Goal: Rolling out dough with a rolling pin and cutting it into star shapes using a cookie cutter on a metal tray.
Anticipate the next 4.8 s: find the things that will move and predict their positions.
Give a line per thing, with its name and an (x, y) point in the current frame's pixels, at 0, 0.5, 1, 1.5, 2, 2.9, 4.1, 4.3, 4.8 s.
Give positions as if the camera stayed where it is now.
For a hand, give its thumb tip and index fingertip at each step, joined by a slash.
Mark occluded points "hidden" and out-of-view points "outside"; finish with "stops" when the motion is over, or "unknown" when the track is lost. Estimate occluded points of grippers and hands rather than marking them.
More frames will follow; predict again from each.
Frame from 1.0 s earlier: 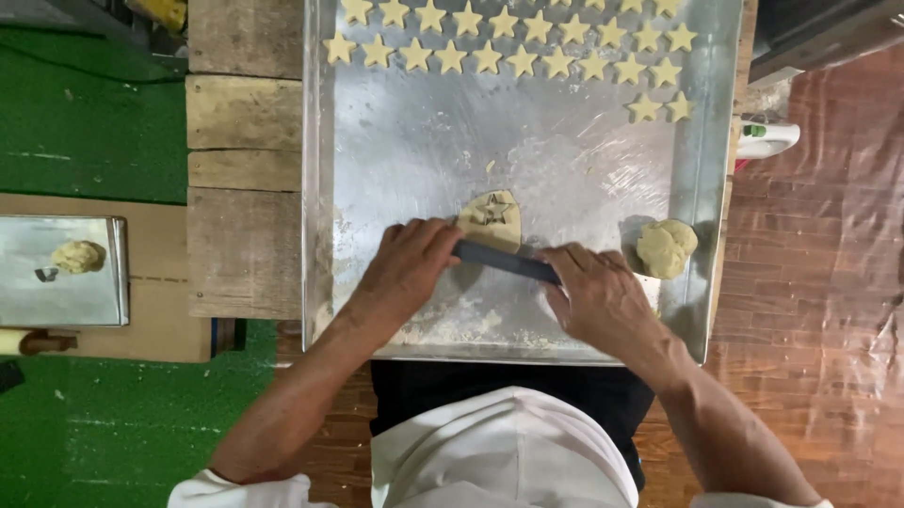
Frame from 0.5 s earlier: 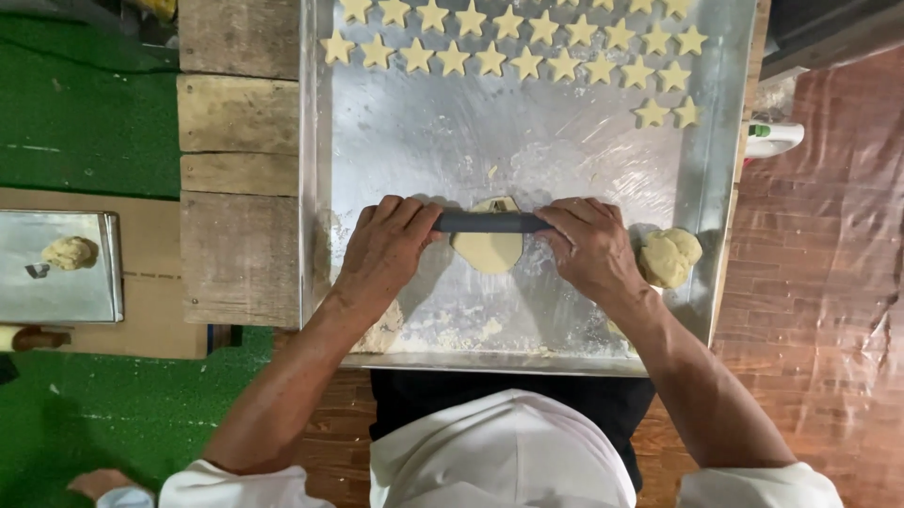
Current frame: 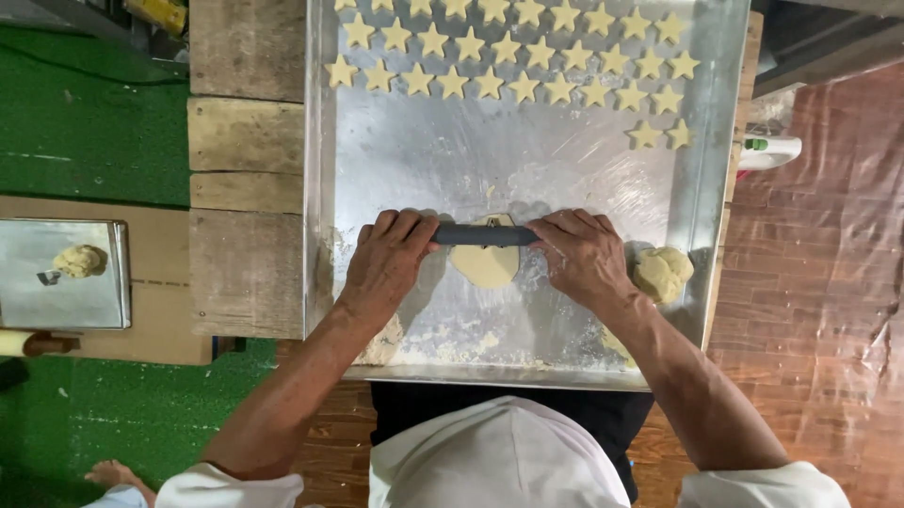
dark gray rolling pin: (483, 234) (484, 228) (486, 235) (488, 235) (503, 302) stops
metal star cookie cutter: (493, 223) (493, 223) (493, 223) (493, 223) (493, 223) (490, 230) (493, 252) (478, 256) (476, 253)
left hand: (437, 244)/(435, 223) (439, 234)/(434, 214) (437, 242)/(435, 223) (439, 238)/(436, 219) (451, 302)/(450, 290) (455, 245)/(463, 231) (456, 259)/(463, 245) (463, 273)/(466, 251) (462, 260)/(452, 266)
right hand: (531, 238)/(530, 228) (535, 229)/(530, 222) (531, 242)/(531, 228) (533, 247)/(531, 232) (546, 318)/(542, 293) (502, 254)/(502, 229) (504, 267)/(504, 249) (491, 270)/(493, 249) (487, 273)/(488, 253)

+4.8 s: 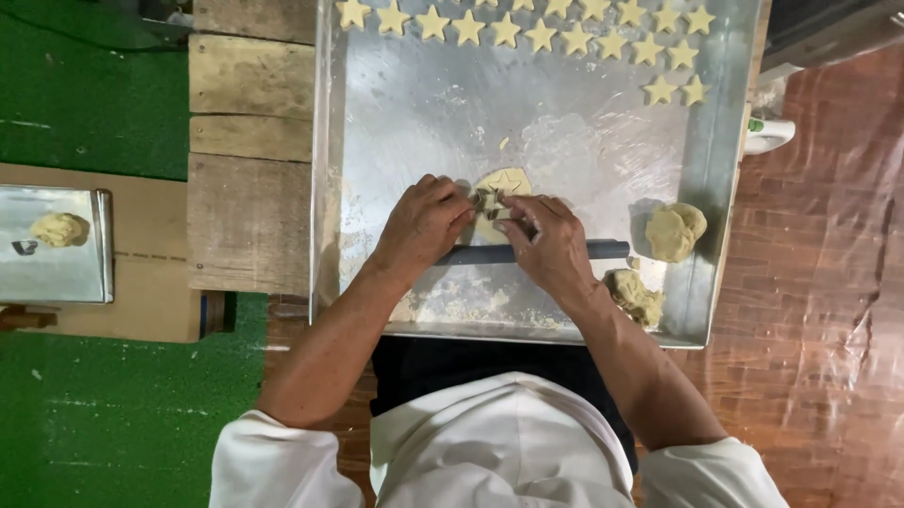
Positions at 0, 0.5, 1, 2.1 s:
dark gray rolling pin: (514, 254) (514, 254) (514, 254) (505, 214)
left hand: (474, 212)/(463, 218) (476, 212)/(463, 220) (476, 212)/(462, 223) (450, 221)/(447, 198)
right hand: (500, 222)/(502, 201) (507, 208)/(502, 207) (506, 207)/(502, 207) (551, 226)/(551, 208)

